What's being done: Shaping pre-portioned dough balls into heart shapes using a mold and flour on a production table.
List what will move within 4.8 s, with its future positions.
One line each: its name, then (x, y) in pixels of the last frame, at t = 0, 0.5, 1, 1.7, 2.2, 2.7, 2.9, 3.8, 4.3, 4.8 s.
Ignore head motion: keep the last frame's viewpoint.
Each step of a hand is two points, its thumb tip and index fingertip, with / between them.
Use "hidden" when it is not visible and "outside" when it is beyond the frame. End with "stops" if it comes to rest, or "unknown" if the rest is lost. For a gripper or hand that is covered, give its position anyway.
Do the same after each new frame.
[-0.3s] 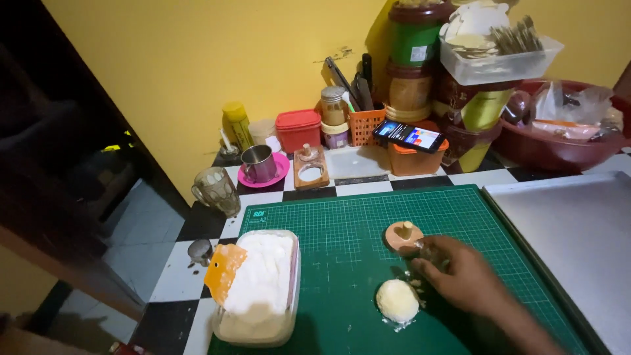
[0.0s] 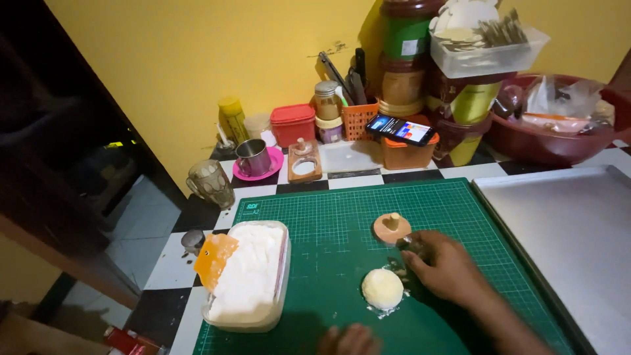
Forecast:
round wooden press with knob: (392, 228) (392, 228) (389, 230) (377, 278) (376, 286) (375, 286) (375, 275) (367, 285) (366, 286) (364, 279)
right hand: (406, 252)/(411, 235) (407, 246)/(414, 229) (384, 225)/(395, 211) (373, 279)/(386, 275) (374, 287)/(383, 277) (372, 289)/(384, 281) (382, 274)/(383, 269) (373, 285)/(379, 286) stops

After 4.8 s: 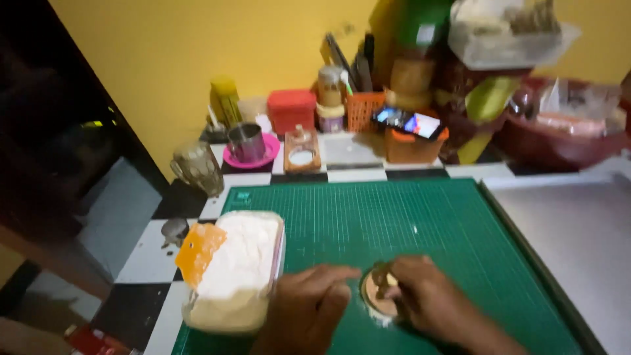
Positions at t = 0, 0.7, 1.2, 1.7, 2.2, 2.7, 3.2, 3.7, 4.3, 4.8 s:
pale dough ball: (376, 308) (376, 308) (391, 319) (379, 306) stops
round wooden press with knob: (382, 291) (428, 254) (435, 254) (424, 252) (393, 271) (381, 285) (381, 283) (382, 286) stops
right hand: (382, 297)/(389, 297) (422, 260)/(417, 230) (397, 311)/(397, 298) (418, 273)/(416, 259) (398, 265)/(392, 263) (381, 283)/(387, 286) stops

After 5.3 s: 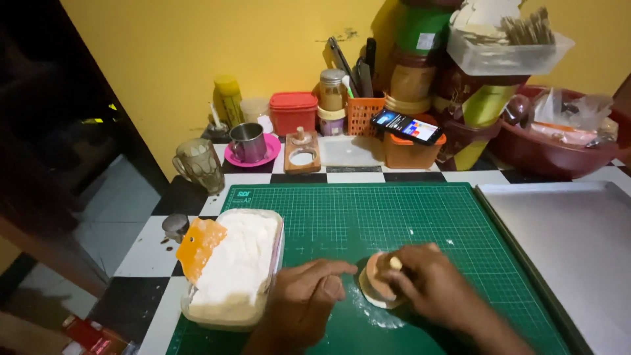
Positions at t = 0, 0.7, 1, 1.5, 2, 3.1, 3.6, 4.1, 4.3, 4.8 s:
pale dough ball: (377, 295) (377, 295) (377, 295) (377, 295) (377, 283) (374, 296) (376, 291) (372, 287) (381, 299) (384, 314)
round wooden press with knob: (384, 275) (403, 252) (416, 244) stops
right hand: (386, 272)/(382, 269) (407, 249)/(404, 257) (424, 254)/(416, 228) (401, 293)/(384, 289) (389, 306)/(395, 303) (390, 309)/(382, 299) (388, 303)/(384, 296) (385, 306)/(384, 300) (403, 291)/(390, 290) (398, 295)/(387, 297)

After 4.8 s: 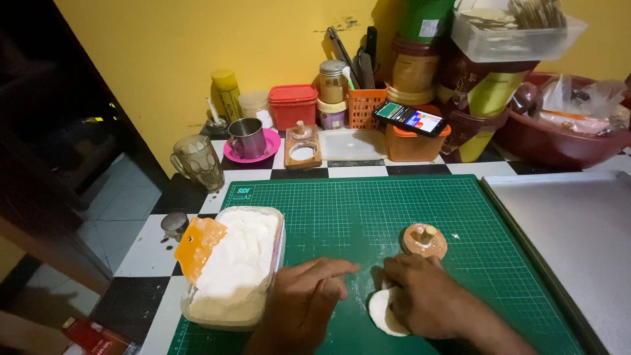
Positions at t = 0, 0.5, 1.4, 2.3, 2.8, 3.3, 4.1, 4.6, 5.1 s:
pale dough ball: (387, 312) (387, 293) (384, 293) (376, 282) (373, 285) (372, 284) (379, 297) (378, 299) (388, 305)
left hand: (333, 275)/(358, 266) (331, 272)/(357, 265) (333, 272)/(355, 275) (333, 274)/(358, 266) (333, 274)/(358, 267) (329, 272)/(355, 264) (330, 271)/(356, 266) (334, 272)/(358, 265) (376, 296)/(371, 259)
right hand: (401, 293)/(390, 294) (407, 319)/(388, 274) (398, 321)/(389, 295) (395, 321)/(383, 290) (394, 323)/(378, 293) (394, 325)/(376, 291) (390, 323)/(379, 301) (384, 289)/(372, 270) (392, 304)/(387, 290)

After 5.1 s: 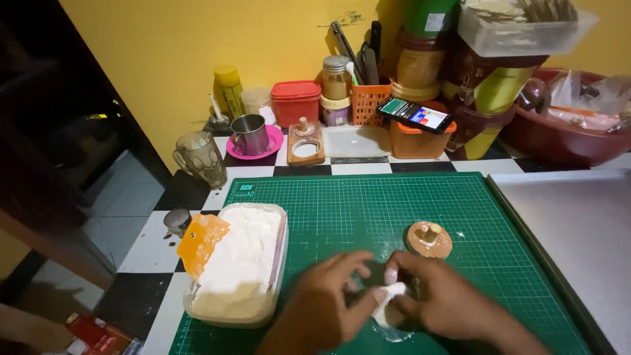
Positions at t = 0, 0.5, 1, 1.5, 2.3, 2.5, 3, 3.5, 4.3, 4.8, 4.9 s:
pale dough ball: (391, 304) (370, 274) (364, 255) (369, 258) (383, 303) (384, 309) (375, 294) (374, 304) (386, 308) (385, 289) (383, 292)
left hand: (379, 295)/(374, 258) (374, 274)/(371, 252) (368, 267)/(369, 243) (372, 277)/(371, 258) (363, 271)/(356, 255) (363, 269)/(356, 255) (363, 270)/(355, 255) (363, 271)/(356, 257) (362, 269)/(355, 253) stops
right hand: (395, 303)/(391, 289) (391, 280)/(390, 264) (388, 305)/(373, 259) (400, 308)/(379, 257) (403, 325)/(394, 315) (404, 332)/(388, 314) (404, 332)/(381, 303) (400, 326)/(376, 301) (390, 294)/(379, 285) (406, 310)/(388, 279) (412, 316)/(390, 267)

